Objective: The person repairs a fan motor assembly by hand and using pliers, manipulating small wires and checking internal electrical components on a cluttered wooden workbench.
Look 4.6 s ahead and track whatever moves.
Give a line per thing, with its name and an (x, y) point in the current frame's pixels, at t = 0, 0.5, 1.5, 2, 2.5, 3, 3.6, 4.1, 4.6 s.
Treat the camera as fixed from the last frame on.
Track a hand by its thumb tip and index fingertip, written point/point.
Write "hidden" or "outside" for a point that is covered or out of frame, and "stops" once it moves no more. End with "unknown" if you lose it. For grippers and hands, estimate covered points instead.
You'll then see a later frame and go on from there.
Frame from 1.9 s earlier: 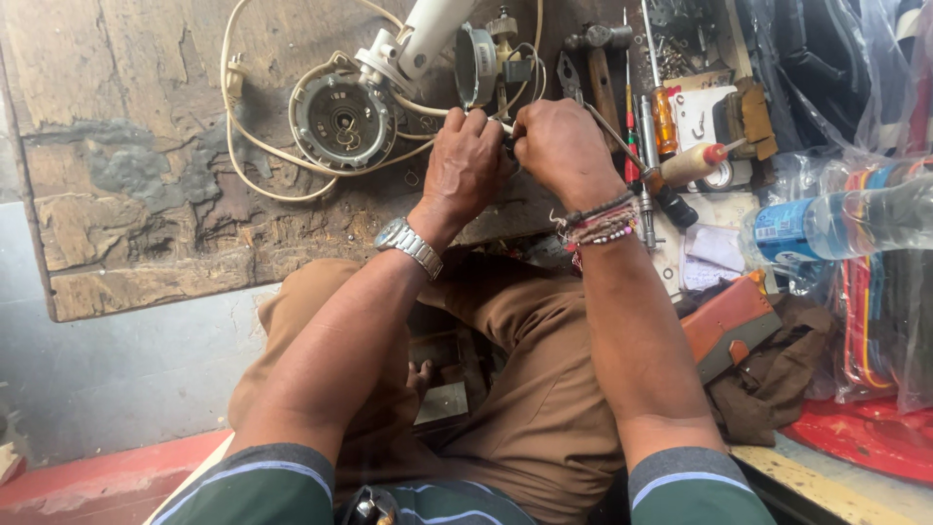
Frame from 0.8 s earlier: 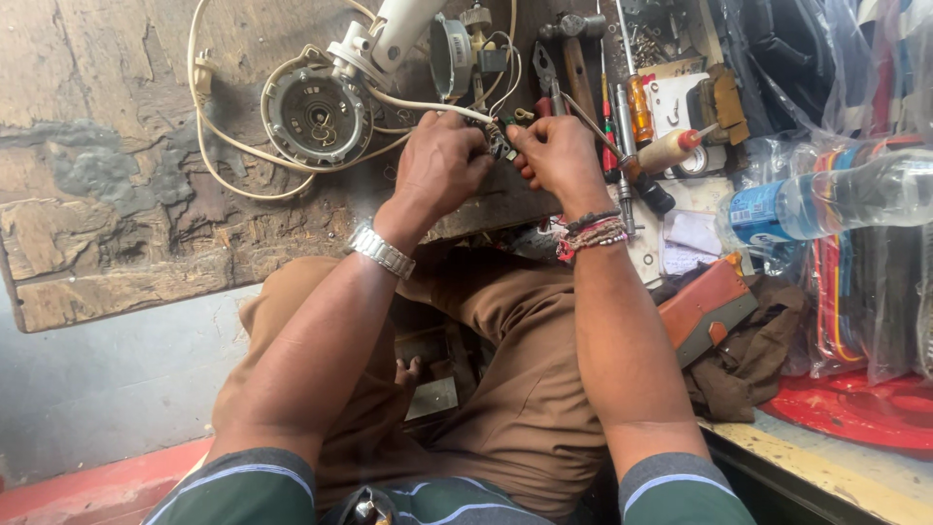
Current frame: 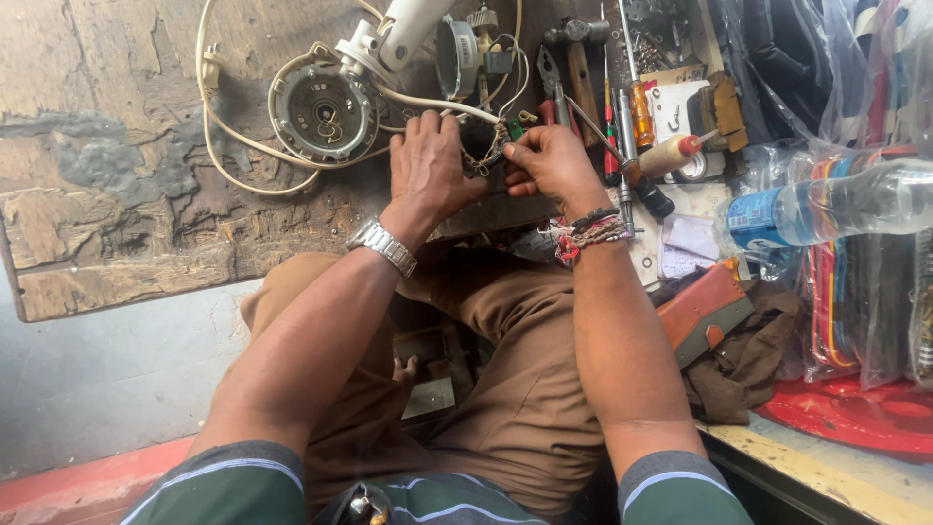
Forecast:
fan motor stator with copper windings: (480, 146) (488, 145) (492, 144) (493, 141) (501, 143) (506, 146) (517, 143) (499, 149) (498, 156)
red-handled pliers: (554, 93) (554, 93) (554, 93) (554, 93) (554, 93) (554, 93) (554, 93) (554, 93) (583, 104)
left hand: (479, 186)/(453, 131) (467, 162)/(470, 119) (477, 157)/(476, 118) (472, 160)/(477, 118) (489, 134)/(472, 122) (473, 126)/(467, 108) (504, 134)/(500, 125) (495, 122)/(482, 129) (493, 138)/(497, 143)
right hand: (509, 147)/(511, 160) (521, 140)/(515, 150) (496, 148)/(504, 168) (508, 152)/(505, 167) (529, 129)/(532, 112) (494, 170)/(529, 96) (498, 166)/(526, 96) (569, 134)/(579, 133) (553, 146)/(591, 114)

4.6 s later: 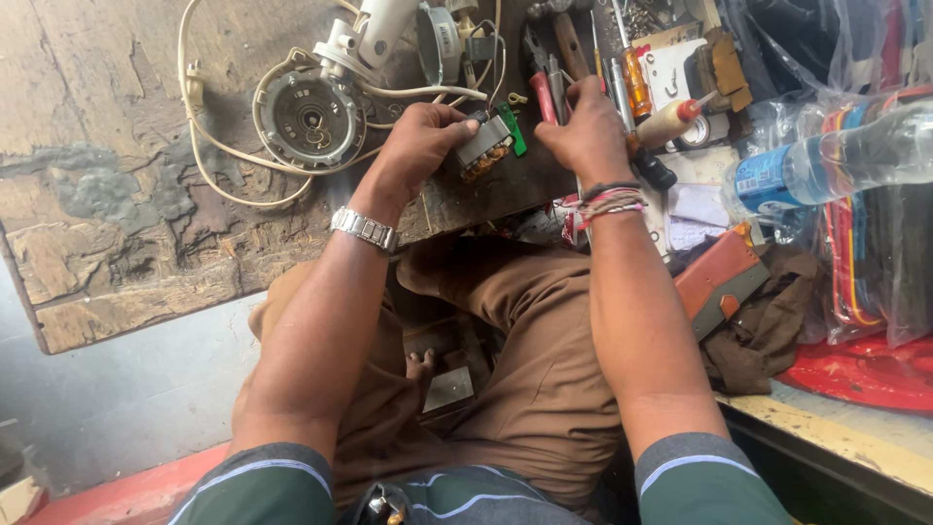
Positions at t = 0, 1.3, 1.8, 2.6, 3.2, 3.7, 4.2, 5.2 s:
red-handled pliers: (545, 82) (530, 103) (441, 80) (437, 94) (486, 114) (475, 82) (433, 76) (538, 128)
right hand: (541, 126)/(578, 89) (617, 131)/(588, 114) (571, 99)/(563, 59) (548, 71)/(572, 48) (543, 146)/(551, 138) (568, 93)/(562, 51) (560, 171)/(492, 86) (598, 149)/(587, 128)

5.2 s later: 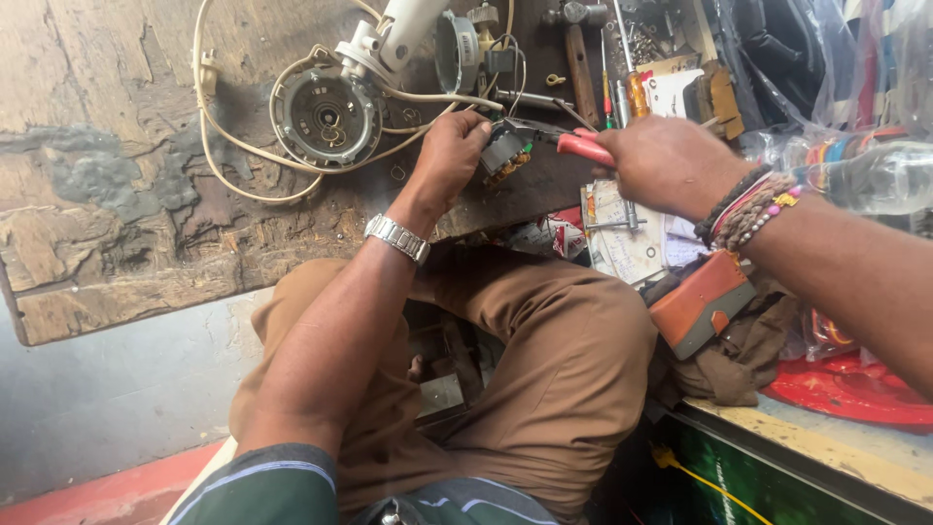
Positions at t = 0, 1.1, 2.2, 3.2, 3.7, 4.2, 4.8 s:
fan motor stator with copper windings: (503, 152) (512, 151) (503, 142) (508, 139) (497, 130) (502, 129) (513, 127)
left hand: (489, 123)/(494, 129) (518, 120)/(499, 120) (495, 101)/(488, 103) (505, 101)/(489, 106) (428, 61)/(438, 69) (465, 120)/(453, 122) (505, 133)/(501, 123)
right hand: (612, 166)/(599, 144) (556, 209)/(575, 181) (483, 184)/(522, 116) (477, 179)/(529, 99) (473, 167)/(532, 115) (477, 165)/(537, 110) (536, 122)/(534, 110)

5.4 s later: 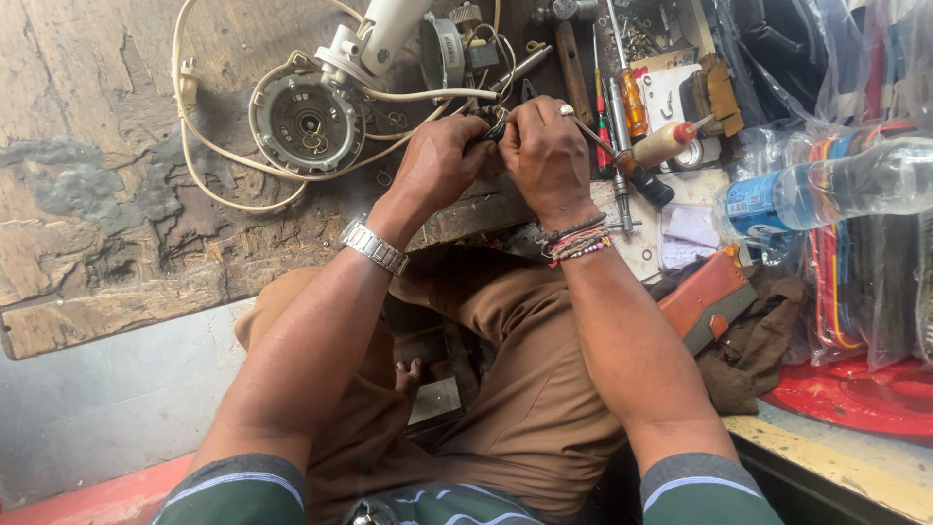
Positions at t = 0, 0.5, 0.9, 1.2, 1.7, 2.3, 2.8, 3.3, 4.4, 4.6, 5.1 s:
fan motor stator with copper windings: (491, 137) (500, 138) (496, 138) (494, 136) (493, 143) (491, 135) (490, 133) (486, 143) (509, 134) (502, 130) (472, 120)
left hand: (490, 147)/(484, 138) (489, 150)/(484, 139) (491, 150)/(486, 138) (490, 149)/(479, 141) (481, 147)/(473, 136) (496, 155)/(480, 138) (490, 160)/(474, 142) (478, 181)/(469, 158) (507, 133)/(497, 135) (506, 132)/(495, 132) (469, 100)/(458, 97)
right hand: (509, 124)/(516, 121) (517, 128)/(516, 111) (509, 127)/(518, 120) (511, 117)/(523, 115) (518, 109)/(508, 108) (509, 103)/(515, 106) (508, 95)/(512, 97) (509, 163)/(502, 137) (512, 141)/(507, 122) (501, 135)/(508, 119) (495, 143)/(510, 130)

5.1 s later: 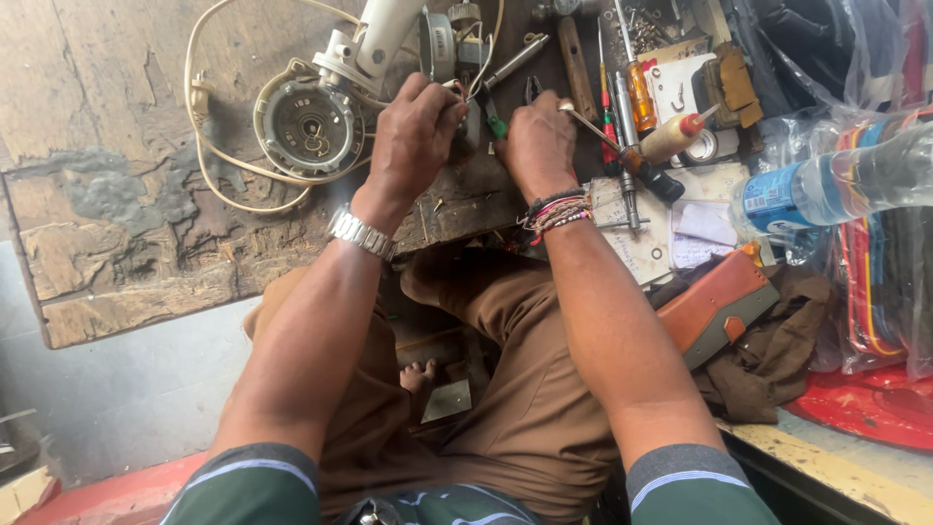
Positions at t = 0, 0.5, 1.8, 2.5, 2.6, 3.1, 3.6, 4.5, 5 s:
fan motor stator with copper windings: (466, 125) (475, 121) (478, 134) (477, 132) (477, 130) (479, 134) (480, 132) (490, 135) (500, 133)
green-handled knife: (496, 122) (501, 114) (487, 123) (490, 130) (509, 127) (518, 116) (512, 118) (546, 124) (549, 129)
left hand: (463, 106)/(452, 103) (467, 97)/(453, 104) (481, 98)/(470, 100) (476, 97)/(465, 102) (474, 98)/(463, 102) (477, 117)/(460, 116) (482, 129)/(464, 133) (483, 129)/(468, 128) (492, 122)/(480, 119)
right hand: (500, 147)/(514, 133) (512, 131)/(516, 117) (490, 129)/(485, 113) (502, 133)/(497, 115) (519, 133)/(515, 116) (528, 111)/(521, 106) (518, 115)/(512, 113) (534, 120)/(543, 115) (549, 127)/(553, 112)

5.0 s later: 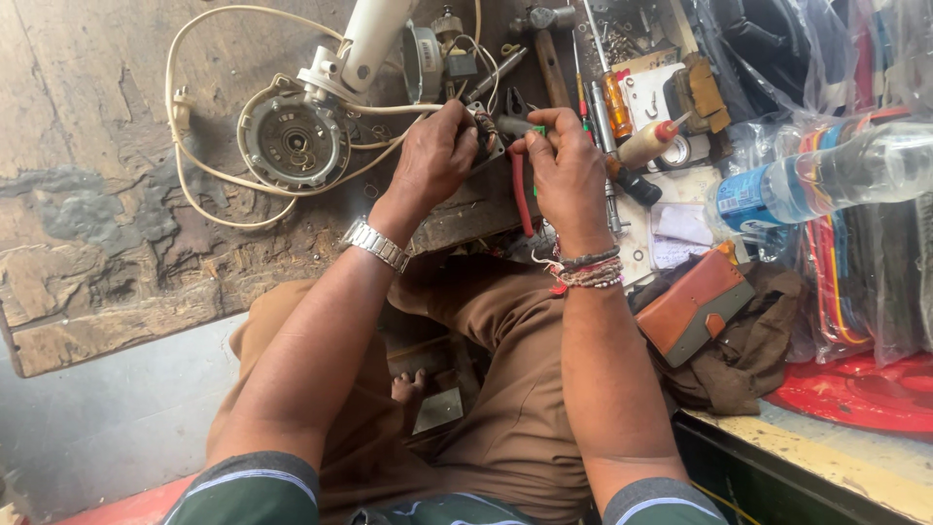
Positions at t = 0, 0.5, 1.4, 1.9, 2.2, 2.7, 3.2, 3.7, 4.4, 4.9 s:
fan motor stator with copper windings: (483, 137) (487, 143) (480, 135) (479, 134) (473, 141) (459, 135) (476, 138) (465, 132) (455, 137) (450, 139)
green-handled knife: (531, 133) (520, 132) (496, 130) (541, 130) (520, 123) (517, 119) (518, 117) (513, 120) (500, 120) (499, 119)
left hand: (475, 127)/(463, 123) (479, 142)/(471, 137) (477, 138)/(465, 137) (469, 133)/(459, 131) (455, 142)/(455, 142) (472, 166)/(457, 164) (502, 153)/(464, 153) (475, 148)/(473, 146) (444, 172)/(432, 174) (451, 201)/(400, 168)
right hand: (531, 130)/(534, 116) (517, 132)/(521, 115) (500, 142)/(497, 132) (543, 114)/(541, 106) (525, 107)/(523, 104) (477, 121)/(498, 121) (480, 121)/(493, 125) (482, 125)/(494, 126) (472, 123)/(494, 121) (468, 127)/(488, 126)

